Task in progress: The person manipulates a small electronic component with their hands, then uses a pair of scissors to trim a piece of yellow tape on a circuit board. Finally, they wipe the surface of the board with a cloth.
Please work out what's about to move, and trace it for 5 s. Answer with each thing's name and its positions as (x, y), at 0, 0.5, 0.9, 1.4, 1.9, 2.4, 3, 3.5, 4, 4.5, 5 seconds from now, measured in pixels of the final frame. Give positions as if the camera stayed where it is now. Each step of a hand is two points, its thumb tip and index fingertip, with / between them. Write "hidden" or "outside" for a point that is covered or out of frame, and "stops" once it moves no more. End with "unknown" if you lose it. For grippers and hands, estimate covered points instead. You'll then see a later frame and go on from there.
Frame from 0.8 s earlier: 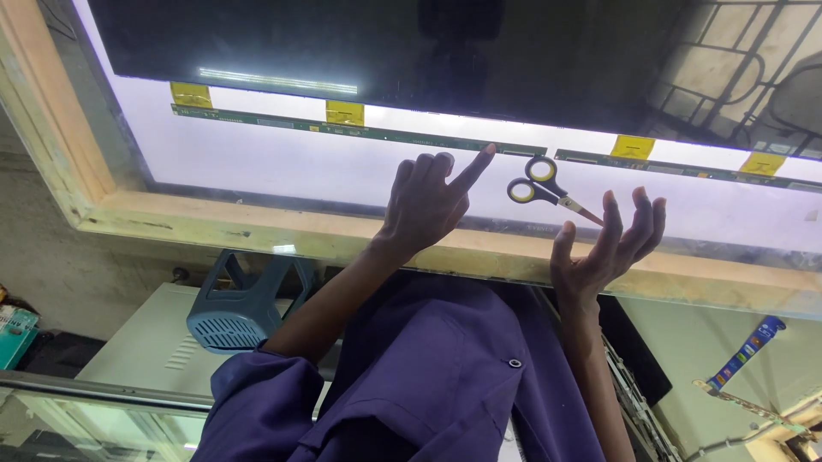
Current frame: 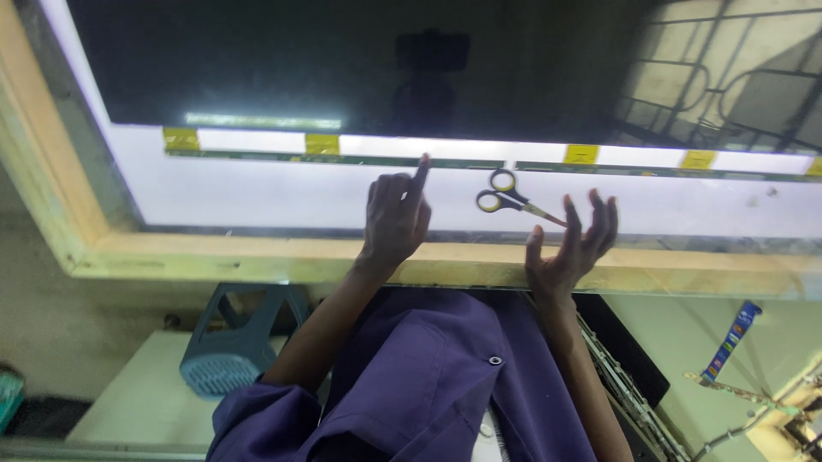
black and yellow scissors: (516, 201) (537, 215) (673, 235) outside outside stops
beige cloth: hidden hidden hidden hidden hidden (752, 333) outside outside outside outside (781, 298)
small pale scraps: hidden (761, 186) (761, 186) (761, 186) (761, 186) (761, 186) (763, 189) (755, 186) (721, 195) (686, 204) (652, 212)
left hand: (417, 195)/(431, 162) (434, 203)/(453, 177) (465, 232)/(484, 211) (527, 267)/(542, 252) (603, 274)/(621, 265) (778, 257)/outside (756, 237)/(809, 227) (758, 232)/(802, 222) (764, 235)/(817, 228) (723, 235)/(779, 233) (683, 245)/(702, 246)
right hand: (539, 225)/(569, 197) (572, 239)/(578, 241) (690, 268)/(691, 266) outside (763, 331)/(787, 337) (757, 341)/(760, 335) outside outside outside (786, 258)/outside (760, 267)/(790, 254)

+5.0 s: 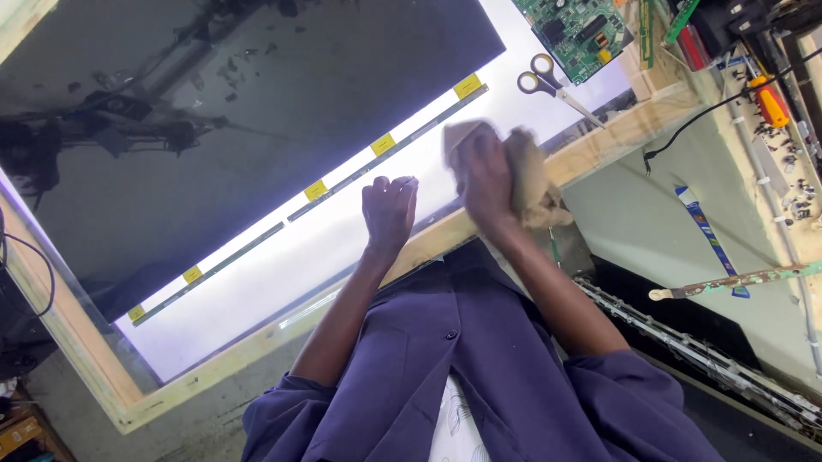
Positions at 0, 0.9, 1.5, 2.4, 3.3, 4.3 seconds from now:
beige cloth: (509, 172) (554, 149) (445, 195) (195, 350) (404, 326) hidden
left hand: (408, 189)/(414, 181) (493, 93)/(503, 76) (265, 327)/(266, 319) outside (385, 357)/(379, 317) (350, 353)/(353, 343)
right hand: (468, 165)/(464, 144) (501, 157)/(504, 129) (407, 203)/(411, 198) (191, 375)/(172, 372) (410, 337)/(412, 316) (451, 247)/(438, 242)

